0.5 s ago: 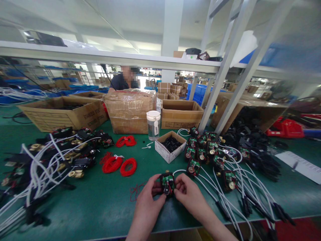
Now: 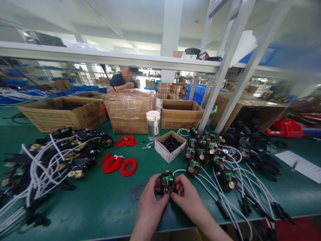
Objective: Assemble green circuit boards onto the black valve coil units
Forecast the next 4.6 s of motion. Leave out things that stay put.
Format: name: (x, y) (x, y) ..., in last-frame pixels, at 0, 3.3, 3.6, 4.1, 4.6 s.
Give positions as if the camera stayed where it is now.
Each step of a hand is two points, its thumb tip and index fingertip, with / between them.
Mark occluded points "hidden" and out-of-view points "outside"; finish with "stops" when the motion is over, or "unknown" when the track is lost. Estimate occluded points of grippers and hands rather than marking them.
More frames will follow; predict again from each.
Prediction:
left hand: (167, 193)/(163, 177) (167, 189)/(166, 175) (166, 191)/(169, 176) stops
right hand: (173, 195)/(174, 188) (176, 188)/(177, 187) (177, 188)/(177, 190) (174, 189)/(174, 192) (173, 187)/(173, 191)

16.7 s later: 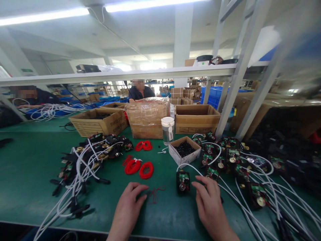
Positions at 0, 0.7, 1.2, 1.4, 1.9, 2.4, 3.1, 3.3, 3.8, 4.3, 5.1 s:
thin red wire: (155, 194) (153, 187) (172, 192) (176, 195) (183, 214) (185, 217) (185, 216) (184, 200) (185, 183) (184, 176) (183, 174)
left hand: (144, 195)/(148, 190) (152, 182)/(151, 187) (174, 187)/(170, 192) (176, 189)/(173, 192) (171, 202)/(175, 203) (176, 204)/(181, 206) (180, 202)/(181, 206) (180, 195)/(180, 200) (179, 179)/(180, 184) (177, 172)/(180, 177) (177, 171)/(179, 173)
right hand: (201, 192)/(193, 185) (195, 189)/(187, 184) (176, 199)/(170, 191) (182, 196)/(181, 196) (201, 204)/(195, 203) (197, 205)/(191, 205) (192, 209)/(189, 209) (191, 199)/(190, 200) (191, 181)/(190, 184) (191, 175)/(190, 177) (189, 174)/(188, 174)

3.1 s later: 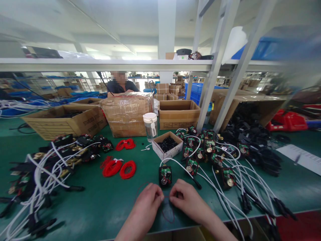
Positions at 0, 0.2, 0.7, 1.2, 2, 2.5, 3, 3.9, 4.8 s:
thin red wire: (167, 209) (166, 193) (167, 178) (166, 171) (166, 169) (167, 168) (165, 167) hidden (138, 195)
left hand: (162, 196)/(162, 201) (161, 190)/(161, 195) (161, 174)/(162, 179) (160, 168)/(162, 173) (159, 167)/(161, 168) (161, 167)/(162, 169) (160, 166)/(162, 168) (159, 179)/(160, 167) (165, 184)/(161, 168)
right hand: (174, 201)/(171, 201) (173, 192)/(171, 193) (172, 175)/(172, 178) (172, 169)/(172, 171) (171, 168)/(170, 168) (173, 166)/(171, 166) (172, 167)/(169, 167) (174, 178)/(168, 166) (171, 185)/(167, 166)

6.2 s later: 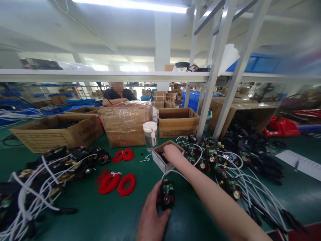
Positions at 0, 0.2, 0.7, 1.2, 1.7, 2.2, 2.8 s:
small black plastic clip: hidden (167, 149) (182, 193) (178, 198) (180, 198) (184, 190) (175, 194)
left hand: (164, 212)/(160, 183) (167, 208)/(161, 183) stops
right hand: (160, 154)/(162, 151) (167, 149)/(166, 152) (182, 192)/(179, 189) (180, 197)/(179, 193) (182, 201)/(178, 195) (187, 190)/(182, 185) (179, 196)/(172, 195)

